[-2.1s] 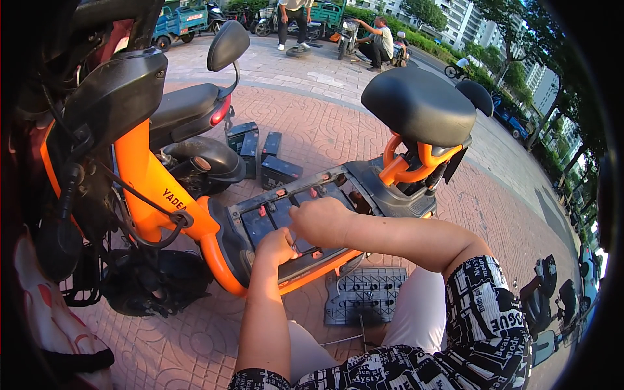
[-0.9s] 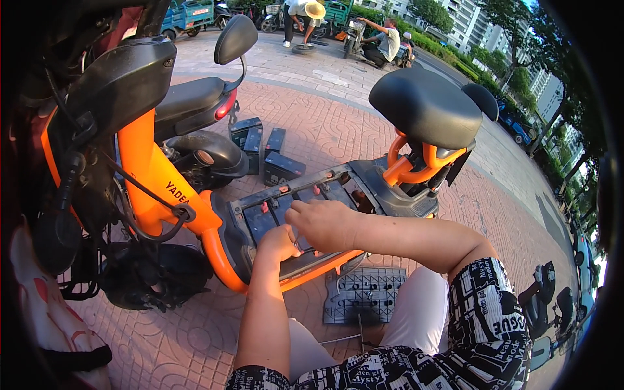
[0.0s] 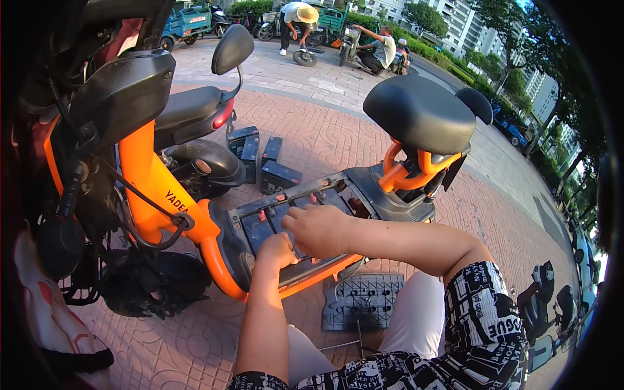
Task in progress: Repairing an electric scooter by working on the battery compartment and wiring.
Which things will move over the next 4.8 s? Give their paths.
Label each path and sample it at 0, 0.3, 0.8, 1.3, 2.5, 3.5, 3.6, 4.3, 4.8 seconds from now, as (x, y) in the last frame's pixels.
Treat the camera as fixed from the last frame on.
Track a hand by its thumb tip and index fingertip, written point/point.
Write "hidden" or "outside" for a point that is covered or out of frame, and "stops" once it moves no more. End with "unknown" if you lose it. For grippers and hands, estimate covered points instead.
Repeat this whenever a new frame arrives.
dark-handled screwdriver: (293, 242) (293, 241) hidden hidden hidden hidden hidden (322, 234) (345, 224)
right hand: (302, 242)/(296, 228) (301, 240)/(294, 227) (303, 239)/(295, 227) (304, 240)/(301, 232) (315, 241)/(309, 239) (309, 239)/(310, 237) (308, 241)/(308, 238) (335, 233)/(337, 223) (358, 219)/(357, 216)

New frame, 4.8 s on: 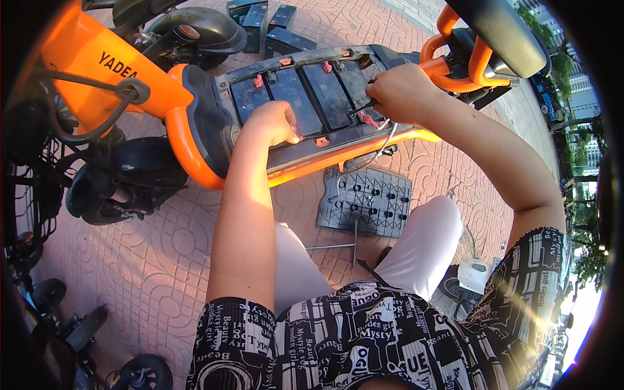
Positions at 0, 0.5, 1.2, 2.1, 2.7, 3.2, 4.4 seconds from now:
left hand: (295, 142)/(290, 129) (294, 143)/(291, 127) (297, 145)/(291, 132) (292, 135)/(290, 126) (290, 128)/(291, 124) (292, 128)/(294, 125) (296, 130)/(294, 123)
right hand: (384, 103)/(383, 100) (385, 103)/(384, 100) (379, 117)/(378, 113) (380, 116)/(377, 111) (381, 113)/(378, 108) (381, 117)/(378, 112) (386, 107)/(380, 103)

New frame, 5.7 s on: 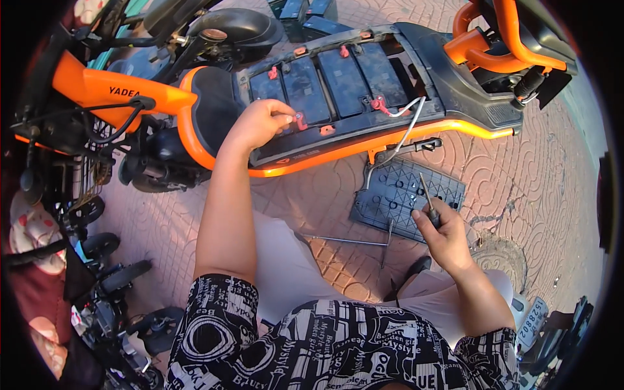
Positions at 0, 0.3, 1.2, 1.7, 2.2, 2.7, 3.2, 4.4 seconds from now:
dark-handled screwdriver: (429, 203) (438, 198) (425, 197) (426, 199) (434, 199) (423, 189) (421, 182) (412, 63)
left hand: (290, 120)/(292, 119) (292, 123)/(293, 117) (297, 112)/(295, 113) (301, 113)/(294, 112) (315, 108)/(310, 100) (365, 95)/(365, 93) (364, 100)/(364, 97) (343, 51)/(342, 50)
right hand: (415, 212)/(425, 223) (423, 211)/(432, 221) (414, 212)/(425, 221) (413, 215)/(425, 224) (418, 216)/(426, 225) (412, 205)/(420, 211) (410, 198)/(421, 207) (419, 70)/(428, 70)

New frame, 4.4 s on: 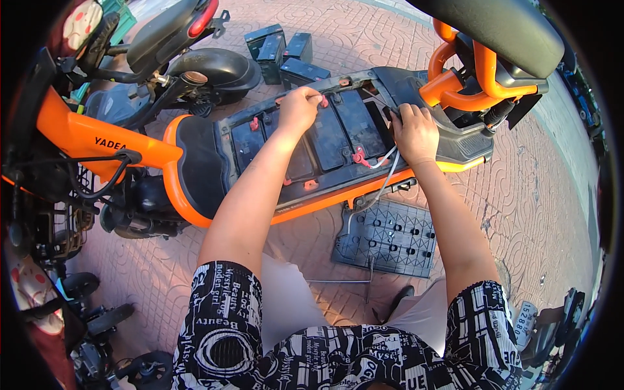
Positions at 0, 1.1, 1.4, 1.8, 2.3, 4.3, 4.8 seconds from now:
dark-handled screwdriver: (387, 110) (382, 121) (381, 120) (382, 122) (390, 116) stops
left hand: (321, 100)/(319, 99) (319, 104)/(314, 100) (325, 106)/(319, 104) (322, 113)/(321, 112) (324, 102)/(326, 103) (332, 116)/(335, 105) (265, 114)/(263, 114)
right hand: (393, 117)/(402, 116) (390, 131)/(397, 130) (389, 129)/(396, 126) (392, 131)/(398, 129) (395, 123)/(404, 120) stops

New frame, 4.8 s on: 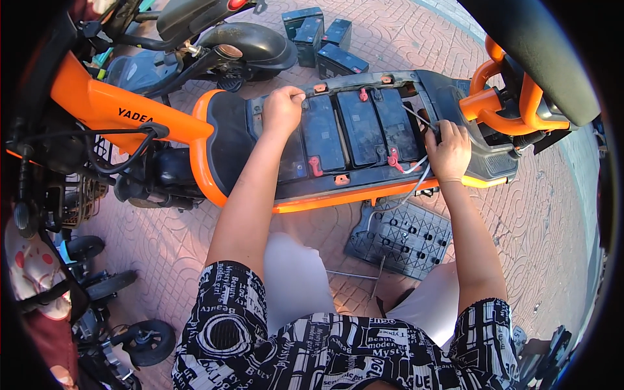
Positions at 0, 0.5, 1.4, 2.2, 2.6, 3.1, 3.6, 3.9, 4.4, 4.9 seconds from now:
dark-handled screwdriver: (425, 122) (424, 122) (422, 120) (421, 122) (419, 124) (418, 125) (417, 126) (417, 124) (420, 185) (418, 229)
left hand: (300, 97)/(298, 96) (299, 102)/(295, 100) (282, 101)/(281, 103) (287, 108)/(284, 109) (285, 109)/(284, 110) (296, 103)/(285, 108) (298, 108)/(286, 110) (298, 106)/(289, 107) (351, 113)/(339, 110) (375, 198)/(371, 196)

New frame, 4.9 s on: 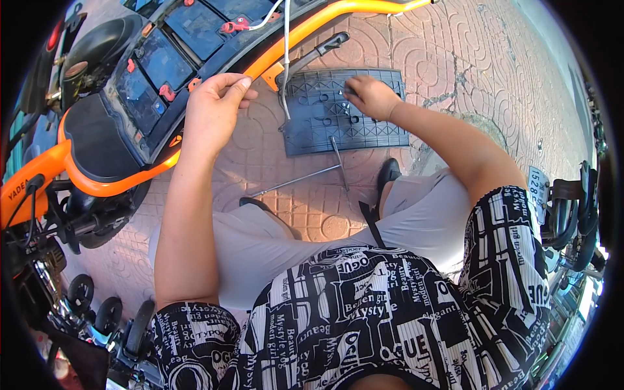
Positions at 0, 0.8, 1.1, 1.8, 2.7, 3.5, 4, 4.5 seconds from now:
dark-handled screwdriver: (349, 91) (347, 112) (349, 113) (355, 122) outside outside outside outside
white cable with red terminal cap: (288, 10) (288, 10) (288, 10) (288, 10) (280, 41) (290, 35) (290, 35) (299, 16)
left hand: (246, 80)/(247, 81) (268, 94)/(264, 94) (262, 66)/(266, 66) (234, 28)/(242, 30) (249, 19)/(262, 18) (252, 21)/(263, 17) (252, 19)/(260, 10) (270, 26)/(276, 22)
right hand: (344, 96)/(346, 90) (344, 116)/(353, 113) (346, 117)/(353, 114) (365, 138)/(369, 129) (257, 20)/(272, 10) (257, 22)/(274, 12) (254, 14)/(267, 8) outside

